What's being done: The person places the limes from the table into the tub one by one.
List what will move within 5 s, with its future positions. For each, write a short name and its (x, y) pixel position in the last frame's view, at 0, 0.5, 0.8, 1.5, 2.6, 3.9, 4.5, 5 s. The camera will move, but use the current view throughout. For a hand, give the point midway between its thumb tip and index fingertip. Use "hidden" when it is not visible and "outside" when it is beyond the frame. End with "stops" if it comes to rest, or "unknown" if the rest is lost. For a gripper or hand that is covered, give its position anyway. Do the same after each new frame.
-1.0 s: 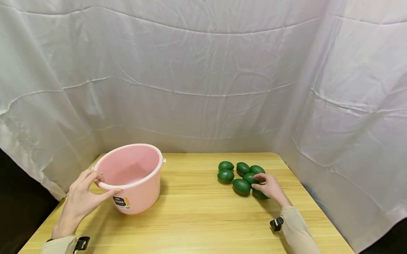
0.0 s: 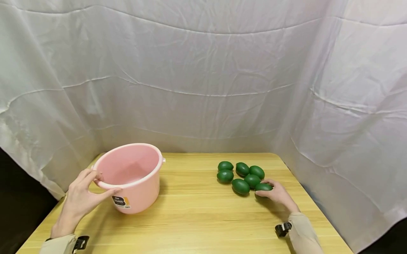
green lime: (264, 188) (272, 182) (272, 181) (266, 176) (241, 168) (212, 162) (200, 159) (187, 158)
right hand: (259, 187) (266, 180) (266, 177) (259, 173) (235, 165) (206, 160) (193, 158) (179, 157)

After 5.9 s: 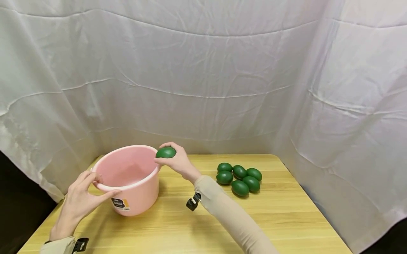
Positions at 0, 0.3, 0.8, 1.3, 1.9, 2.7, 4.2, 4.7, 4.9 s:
green lime: (166, 153) (160, 152) (151, 156) (146, 160) (145, 161) (145, 177) stops
right hand: (158, 154) (154, 153) (144, 158) (140, 162) (139, 163) (139, 159) (182, 160) (204, 160) (212, 161)

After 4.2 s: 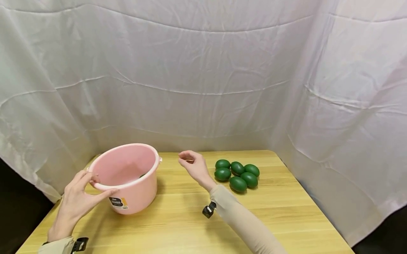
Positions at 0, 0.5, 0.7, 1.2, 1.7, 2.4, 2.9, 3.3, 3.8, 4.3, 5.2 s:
green lime: (238, 184) (238, 184) (238, 184) (238, 184) (238, 184) (233, 185) (231, 183) (232, 175) (230, 168) (218, 167) (199, 164)
right hand: (180, 158) (202, 158) (210, 159) (225, 160) (237, 172) (232, 180) (227, 181) (227, 174) (225, 167) (213, 166) (193, 163)

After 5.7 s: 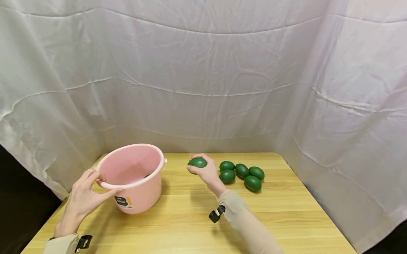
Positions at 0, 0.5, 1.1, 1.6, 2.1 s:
green lime: (197, 164) (185, 162) (173, 156) (161, 152) (155, 150)
right hand: (190, 163) (177, 162) (165, 155) (154, 151) (148, 151)

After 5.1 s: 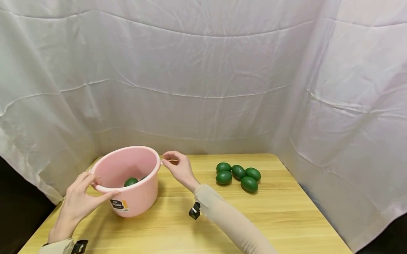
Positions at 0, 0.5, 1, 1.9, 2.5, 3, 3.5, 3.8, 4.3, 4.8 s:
green lime: (224, 178) (224, 178) (224, 178) (224, 178) (221, 177) (220, 179) (220, 174) (221, 167) (219, 165) (215, 164)
right hand: (163, 158) (178, 161) (191, 161) (219, 171) (221, 175) (217, 178) (217, 174) (217, 165) (215, 163) (210, 162)

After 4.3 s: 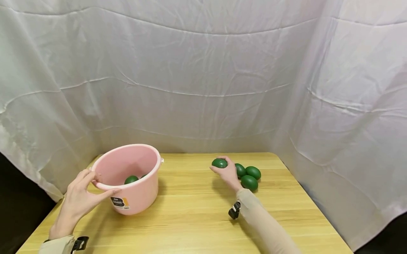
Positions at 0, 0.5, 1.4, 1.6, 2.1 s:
green lime: (219, 164) (216, 163) (200, 156) (197, 155) (182, 155)
right hand: (215, 162) (211, 161) (195, 154) (191, 154) (176, 155)

